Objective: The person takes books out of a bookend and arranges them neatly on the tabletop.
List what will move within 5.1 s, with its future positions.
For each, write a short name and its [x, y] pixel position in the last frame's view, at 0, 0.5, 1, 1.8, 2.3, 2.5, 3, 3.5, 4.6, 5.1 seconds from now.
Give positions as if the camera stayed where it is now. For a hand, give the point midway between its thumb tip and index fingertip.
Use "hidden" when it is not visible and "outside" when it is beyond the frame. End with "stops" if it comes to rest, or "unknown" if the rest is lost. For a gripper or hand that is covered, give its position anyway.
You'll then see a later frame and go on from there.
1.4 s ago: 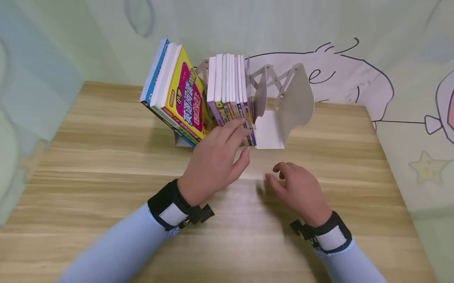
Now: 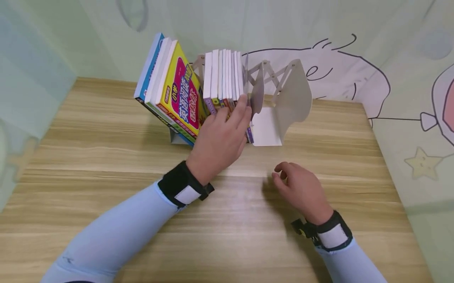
purple book with yellow title panel: [243, 92] [243, 96] [244, 100] [247, 120] [250, 138] [251, 147] [260, 174] [268, 174] [342, 144] [321, 154]
left hand: [239, 121] [241, 117] [241, 124] [229, 129] [220, 138] [219, 144] [229, 176] [226, 167] [210, 169] [209, 171]
right hand: [266, 173] [263, 173] [263, 173] [262, 172] [267, 167] [272, 156] [270, 162] [282, 161] [356, 143] [334, 147]

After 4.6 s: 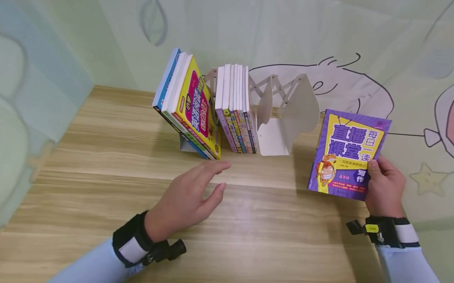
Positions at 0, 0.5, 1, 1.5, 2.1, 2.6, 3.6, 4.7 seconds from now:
purple book with yellow title panel: [348, 156] [326, 165] [325, 165] [325, 166] [329, 166] stops
left hand: [220, 175] [219, 178] [219, 179] [219, 180] [217, 180] [217, 179] [227, 174] [248, 132]
right hand: [361, 155] [339, 158] [332, 161] [326, 166] [304, 165] [270, 177] [255, 190] [256, 198]

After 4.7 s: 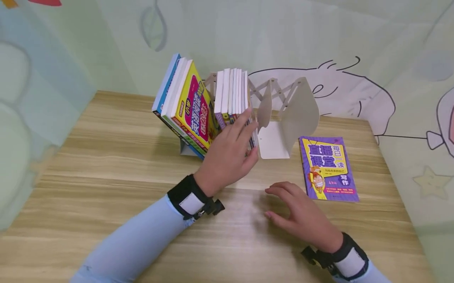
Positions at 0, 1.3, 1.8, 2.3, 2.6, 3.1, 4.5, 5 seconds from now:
lavender book with orange title banner: [248, 111] [249, 119] [251, 131] [250, 149] [254, 158] [262, 185] [318, 164] [349, 159]
left hand: [247, 136] [246, 139] [242, 146] [229, 147] [228, 160] [229, 178] [225, 178] [223, 177]
right hand: [256, 201] [255, 203] [255, 203] [255, 202] [259, 197] [274, 174] [331, 164] [362, 157]

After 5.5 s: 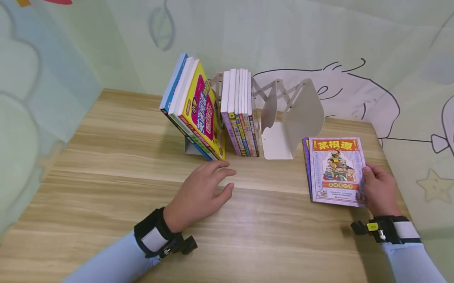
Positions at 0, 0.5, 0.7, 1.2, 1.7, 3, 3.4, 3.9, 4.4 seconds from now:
left hand: [226, 179] [225, 180] [225, 181] [227, 184] [229, 184] [228, 181] [232, 178] [252, 153] [257, 139]
right hand: [353, 164] [341, 166] [339, 167] [334, 169] [329, 168] [261, 188] [261, 192] [260, 196] [261, 197]

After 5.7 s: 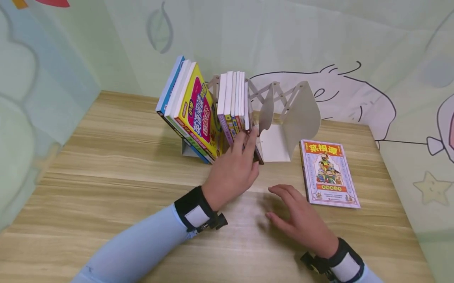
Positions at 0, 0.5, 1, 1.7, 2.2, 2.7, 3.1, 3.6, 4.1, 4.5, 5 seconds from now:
dark red Sherlock Holmes book: [249, 123] [250, 130] [242, 159] [248, 187] [254, 183] [278, 178] [311, 167] [344, 165] [346, 165] [335, 172] [330, 172]
left hand: [248, 146] [244, 145] [227, 146] [225, 163] [223, 163] [220, 173] [223, 175] [224, 178] [223, 179] [223, 181] [223, 183]
right hand: [259, 200] [260, 202] [260, 200] [256, 195] [264, 196] [292, 186] [321, 177] [348, 173] [356, 175] [346, 177] [341, 174]

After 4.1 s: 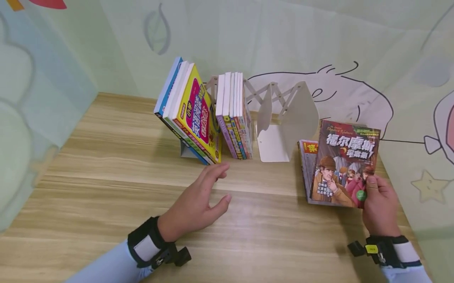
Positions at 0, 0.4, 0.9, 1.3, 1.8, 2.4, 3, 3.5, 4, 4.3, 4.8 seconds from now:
dark red Sherlock Holmes book: [344, 165] [333, 172] [329, 172] stops
right hand: [355, 174] [345, 176] [340, 173] [337, 176] [322, 177] [278, 185] [248, 196] [248, 199] [248, 202] [247, 204] [246, 206]

